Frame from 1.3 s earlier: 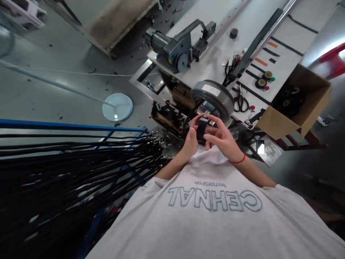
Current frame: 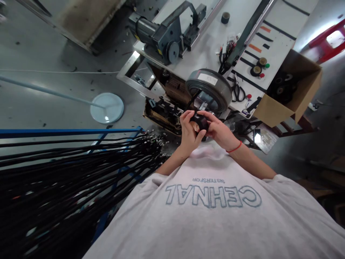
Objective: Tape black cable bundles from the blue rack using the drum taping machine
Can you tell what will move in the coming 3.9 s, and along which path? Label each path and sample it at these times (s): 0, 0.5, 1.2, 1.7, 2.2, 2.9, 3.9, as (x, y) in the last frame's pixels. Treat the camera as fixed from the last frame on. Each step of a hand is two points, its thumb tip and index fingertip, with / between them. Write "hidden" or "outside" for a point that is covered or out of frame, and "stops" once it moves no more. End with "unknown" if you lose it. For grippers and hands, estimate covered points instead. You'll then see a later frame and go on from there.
black tape roll: (199, 123) (196, 125) (206, 119) (209, 116) (204, 111) (202, 113) (202, 108)
black cable bundle: (193, 99) (193, 99) (193, 99) (193, 99) (193, 99) (193, 99) (197, 86)
left hand: (205, 133)/(194, 112) (202, 127)/(192, 119) (209, 115)/(205, 114) (209, 111)/(210, 116) (201, 106)/(204, 114) (201, 115)/(199, 117) (188, 95)/(188, 104)
right hand: (206, 128)/(196, 114) (207, 123)/(210, 130) (212, 122)/(214, 124) (212, 116)/(214, 119) (208, 112)/(203, 110) (203, 122)/(197, 109) (201, 109)/(205, 116)

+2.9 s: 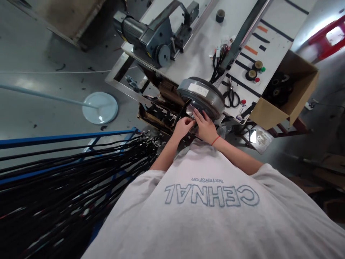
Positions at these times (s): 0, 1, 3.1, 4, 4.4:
black cable bundle: (183, 110) (184, 100) (187, 125) (189, 122) (187, 127)
left hand: (196, 120)/(193, 122) (181, 100)/(182, 108) (182, 128)/(183, 133) (189, 126)/(187, 133) (180, 145)/(180, 146)
right hand: (197, 127)/(191, 113) (194, 116)/(198, 123) (245, 98)/(251, 104) (249, 97)/(250, 105) (244, 99)/(252, 105)

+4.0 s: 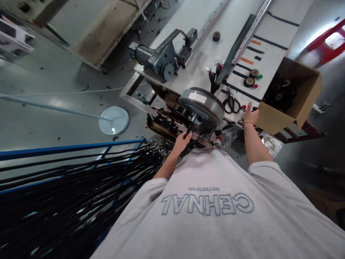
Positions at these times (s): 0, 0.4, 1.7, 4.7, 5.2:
black cable bundle: (190, 128) (189, 134) (193, 122) (220, 78) (214, 77)
left hand: (192, 133)/(190, 140) (184, 153)/(184, 154) (192, 127)/(193, 131) (192, 121)/(192, 124) (180, 114)/(176, 115)
right hand: (250, 103)/(252, 110) (245, 105)/(254, 110) (246, 104)/(252, 110) (194, 84)/(193, 99) (226, 114)/(229, 110)

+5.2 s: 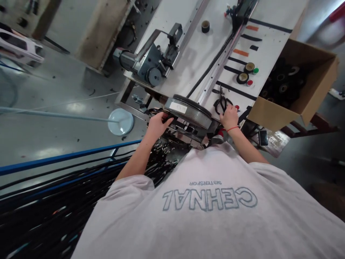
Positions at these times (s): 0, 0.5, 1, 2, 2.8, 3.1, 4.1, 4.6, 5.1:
black scissors: (222, 103) (226, 112) (196, 145) (241, 118) (220, 104) stops
black cable bundle: (205, 74) (206, 74) (206, 74) (206, 74) (209, 71) (207, 74) (212, 80) (199, 75) (204, 81)
left hand: (171, 118)/(168, 118) (173, 117)/(172, 117) (168, 116)/(166, 113) (200, 135)/(197, 137) (176, 114)/(173, 123) (175, 121)/(175, 122) (182, 143)/(184, 147) (166, 127)/(171, 130) (181, 127)/(184, 130)
right hand: (221, 113)/(226, 108) (214, 118)/(220, 115) (184, 132)/(194, 145) (234, 105)/(236, 120) (250, 74)/(253, 69) (247, 75)/(254, 69) (246, 77)/(252, 71) (191, 126)/(187, 116) (187, 126)/(184, 124)

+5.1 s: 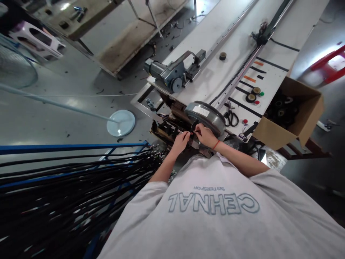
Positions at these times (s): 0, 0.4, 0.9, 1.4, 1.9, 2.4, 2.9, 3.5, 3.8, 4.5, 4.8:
black cable bundle: (218, 96) (222, 99) (190, 143) (189, 146) (193, 139) (197, 131) (193, 136) (188, 141) (193, 135) (188, 144) (192, 137)
left hand: (191, 133)/(192, 137) (194, 139)/(194, 137) (181, 157)/(178, 163) (186, 161)/(183, 165) (193, 144)/(192, 148) (194, 135)/(193, 144) unknown
right hand: (197, 133)/(194, 131) (190, 131)/(185, 121) (247, 119)/(258, 124) unknown

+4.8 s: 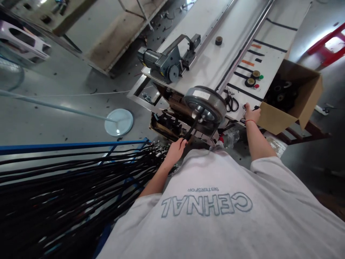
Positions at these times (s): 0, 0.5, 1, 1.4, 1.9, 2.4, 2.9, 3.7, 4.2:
black cable bundle: (193, 127) (195, 123) (192, 127) (189, 131) (188, 138) (193, 130) (191, 129) (194, 122) (222, 75)
left hand: (184, 140)/(186, 144) (194, 128)/(195, 132) (194, 131)/(192, 134) (188, 136)/(188, 140) (186, 136)/(192, 141) (194, 134)/(193, 143) (194, 133)/(193, 133) (194, 121)/(197, 124) (203, 118)/(196, 123)
right hand: (246, 104)/(255, 109) (246, 104)/(255, 109) (246, 104)/(255, 109) (247, 104)/(255, 109) (247, 104)/(255, 109) (247, 104)/(255, 109) (246, 104)/(255, 109) (200, 83)/(202, 97) (215, 92)/(212, 102)

